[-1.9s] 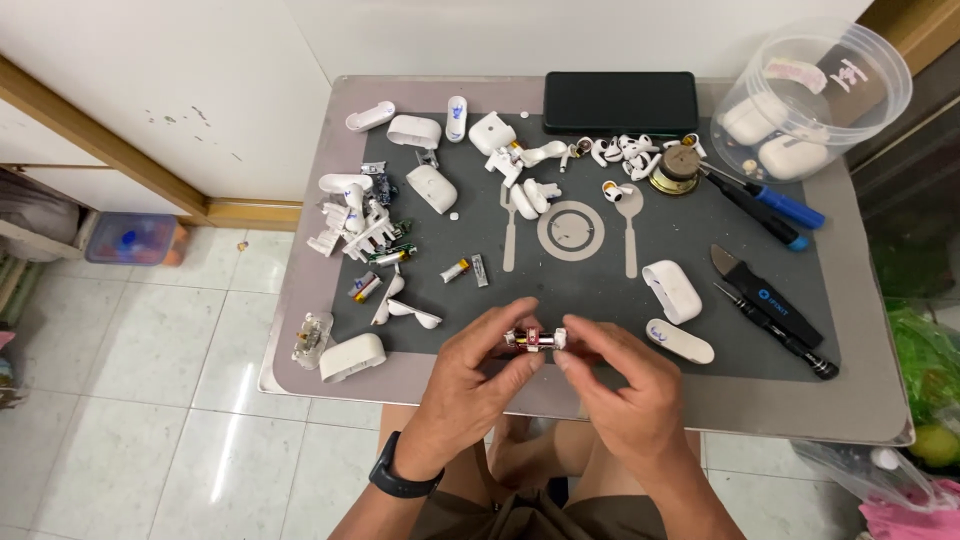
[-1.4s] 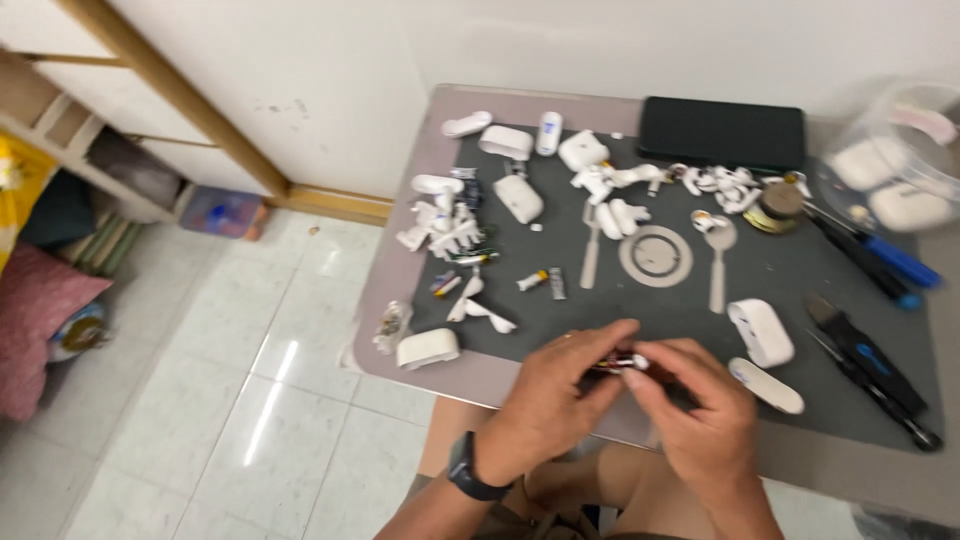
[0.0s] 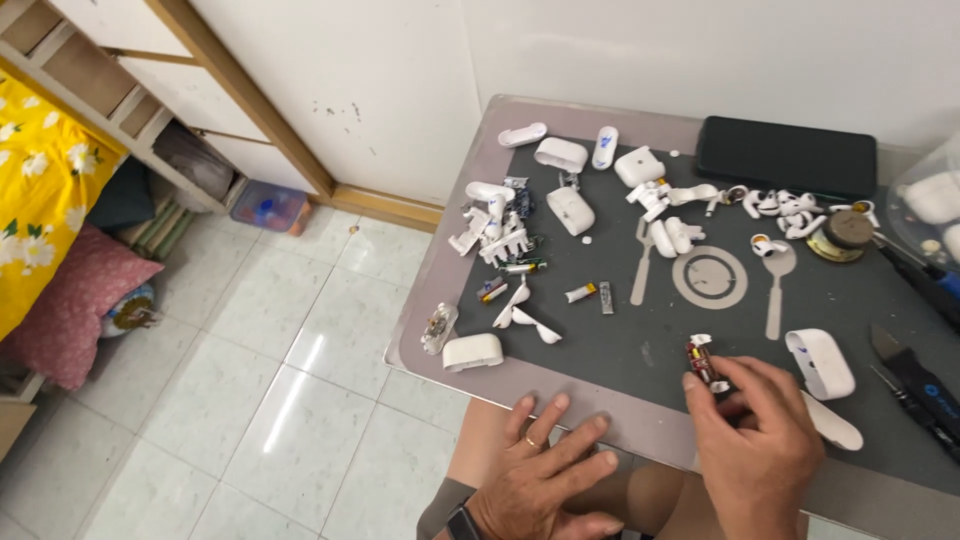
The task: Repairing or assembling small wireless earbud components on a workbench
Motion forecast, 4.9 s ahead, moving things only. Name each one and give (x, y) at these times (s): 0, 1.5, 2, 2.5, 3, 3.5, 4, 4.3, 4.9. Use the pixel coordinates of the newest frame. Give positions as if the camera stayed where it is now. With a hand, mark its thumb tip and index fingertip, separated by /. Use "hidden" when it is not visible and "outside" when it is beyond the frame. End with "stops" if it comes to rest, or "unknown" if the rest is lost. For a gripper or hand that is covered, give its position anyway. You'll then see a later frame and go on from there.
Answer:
dark red battery module with white ends: (702, 363) (705, 358) (700, 362) (753, 372) (772, 374) (779, 382) (697, 399) (687, 311) (765, 317)
white plastic inner case frame: (506, 246) (475, 249) (512, 330) (667, 388) (668, 373) (720, 379) stops
left hand: (616, 531)/(616, 455) (459, 260)/(463, 254) (521, 319)/(528, 325) (666, 343)/(634, 375) (653, 387)/(680, 334) (712, 367)/(725, 343) (693, 423)/(705, 377) (681, 343)/(695, 304) (699, 393)/(723, 357)
right hand: (704, 370)/(714, 361) (714, 372)/(723, 366) (741, 376)/(763, 360) (759, 393)/(781, 375) (783, 405)/(800, 381) (781, 410)/(800, 388) (718, 423)/(719, 420) (815, 463)/(802, 442) outside

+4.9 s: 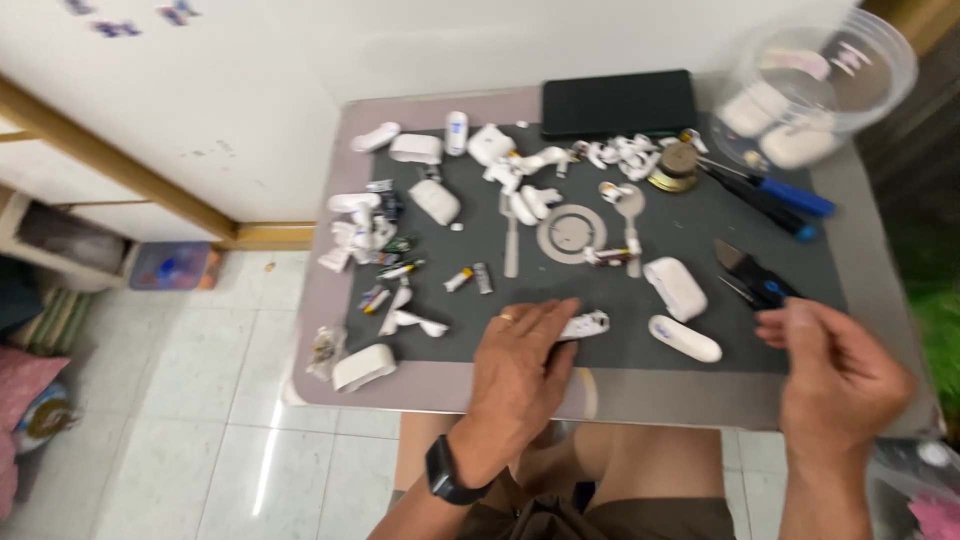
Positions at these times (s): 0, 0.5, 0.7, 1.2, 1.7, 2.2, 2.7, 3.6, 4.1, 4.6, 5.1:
small gray circuit board with battery: hidden (384, 258) (384, 258) (384, 258) (384, 258) (384, 258) (384, 258) (474, 328) (530, 372) stops
left hand: (565, 340)/(574, 302) (563, 339)/(567, 304) (558, 338)/(570, 305) (565, 341)/(575, 307) (604, 384)/(572, 314) (550, 441)/(531, 392) (377, 322)/(389, 308) (413, 326)/(424, 296) (514, 406)/(513, 342) (520, 395)/(530, 325) (527, 385)/(525, 361)
right hand: (800, 306)/(793, 296) (766, 311)/(765, 293) (767, 308)/(763, 294) (786, 304)/(774, 295) (784, 301)/(779, 293) (802, 299)/(802, 289) (813, 302)/(789, 352) (817, 301)/(796, 339) (819, 306)/(789, 338) (730, 351)/(721, 360) (597, 347)/(604, 317)

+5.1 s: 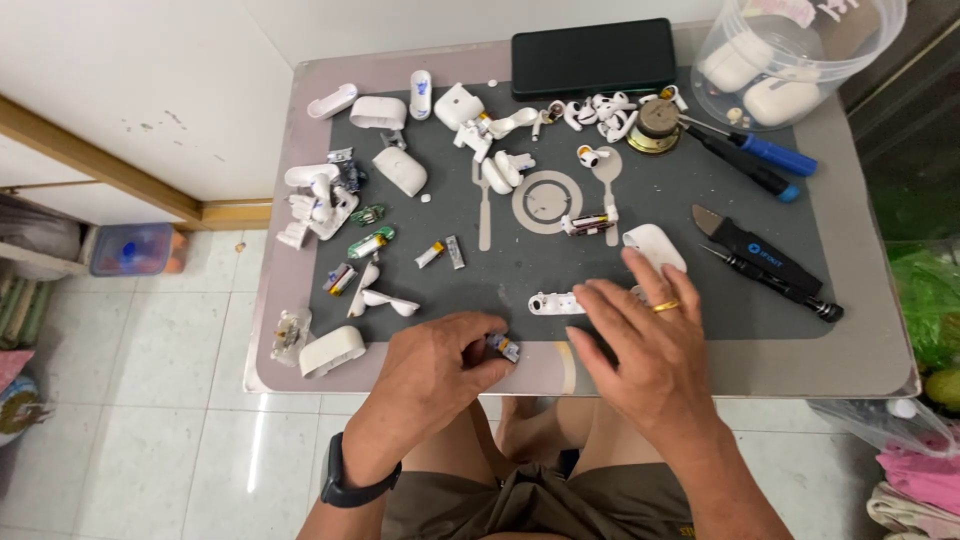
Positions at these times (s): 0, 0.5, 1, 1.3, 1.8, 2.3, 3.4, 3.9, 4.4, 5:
white plastic inner case frame: (558, 303) (561, 304) (563, 295) (562, 305) (599, 289) (597, 301) (535, 300) (548, 322) stops
small gray circuit board with battery: (504, 348) (506, 355) (483, 318) (459, 314) (458, 323) (503, 308) (496, 313) (522, 330) (534, 333) (535, 335)
left hand: (501, 363)/(499, 339) (507, 364)/(503, 343) (484, 332)/(496, 324) (455, 327)/(476, 326) (449, 329)/(470, 331) (496, 311)/(517, 317) (495, 330)/(513, 307) (538, 346)/(529, 316) (543, 353)/(537, 321) (542, 354)/(535, 320)
right hand: (573, 322)/(579, 291) (585, 313)/(586, 286) (588, 306)/(584, 308) (593, 315)/(572, 312) (617, 288)/(600, 308) (612, 298)/(598, 313) (557, 308)/(552, 291) (571, 313)/(556, 297) (555, 335)/(551, 313) (556, 338)/(550, 313)

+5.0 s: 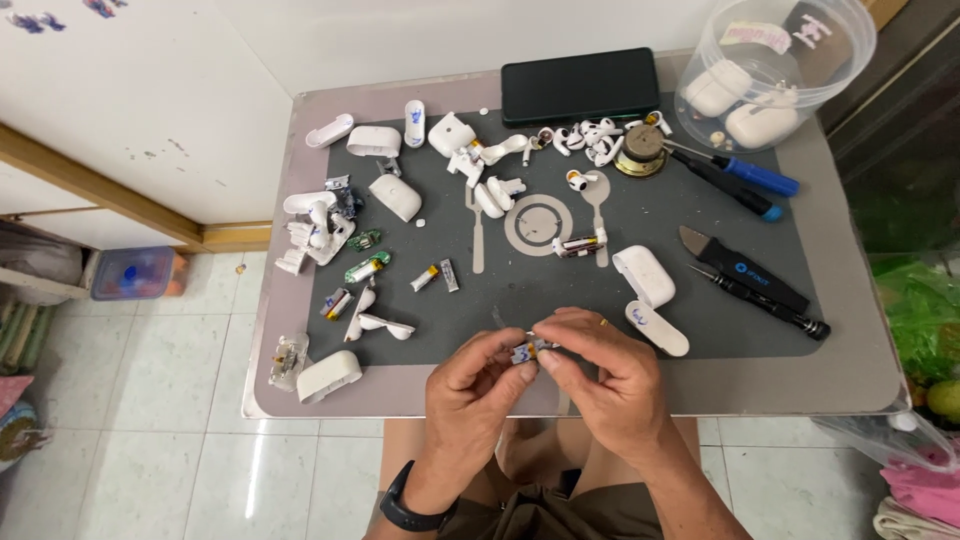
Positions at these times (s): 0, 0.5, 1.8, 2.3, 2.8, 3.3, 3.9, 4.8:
white plastic inner case frame: (540, 341) (538, 342) (525, 341) (526, 341) (549, 349) (551, 331) (559, 320) (564, 320)
small gray circuit board with battery: (526, 351) (522, 356) (502, 366) (499, 364) (494, 354) (505, 339) (546, 332) (558, 325)
left hand: (534, 370)/(526, 337) (516, 363)/(519, 337) (489, 359)/(504, 347) (497, 360)/(503, 348) (516, 366)/(500, 335) (518, 357)/(517, 320) (554, 342)/(536, 323) (550, 349)/(555, 325)
right hand: (547, 353)/(540, 330) (543, 355)/(541, 330) (557, 341)/(541, 325) (552, 348)/(544, 327) (559, 332)/(556, 315) (566, 331)/(568, 301) (567, 332)/(564, 307) (574, 332)/(571, 307)

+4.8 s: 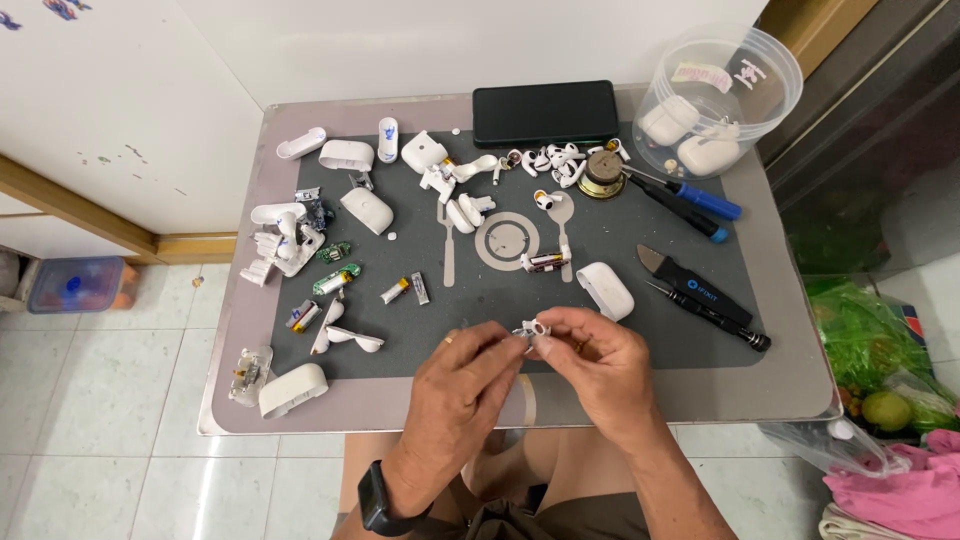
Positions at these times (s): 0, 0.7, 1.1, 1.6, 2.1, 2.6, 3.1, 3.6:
white plastic inner case frame: (530, 332) (511, 303) (502, 315) (509, 328) stops
small gray circuit board with battery: (523, 336) (511, 303) (502, 315) (509, 327) stops
small silver battery with yellow tape: (394, 291) (394, 291) (394, 291) (394, 291) (394, 291) (386, 298) (367, 313) (367, 313)
left hand: (516, 359)/(521, 336) (488, 342)/(486, 291) (474, 332)/(487, 288) (476, 350)/(483, 320) (401, 343)/(407, 331) (398, 328)/(388, 294) (491, 419)/(488, 393) (493, 415)/(490, 395)
right hand: (539, 344)/(536, 319) (542, 324)/(542, 298) (534, 333)/(533, 294) (528, 342)/(522, 305) (532, 336)/(534, 307) (539, 332)/(537, 315) stops

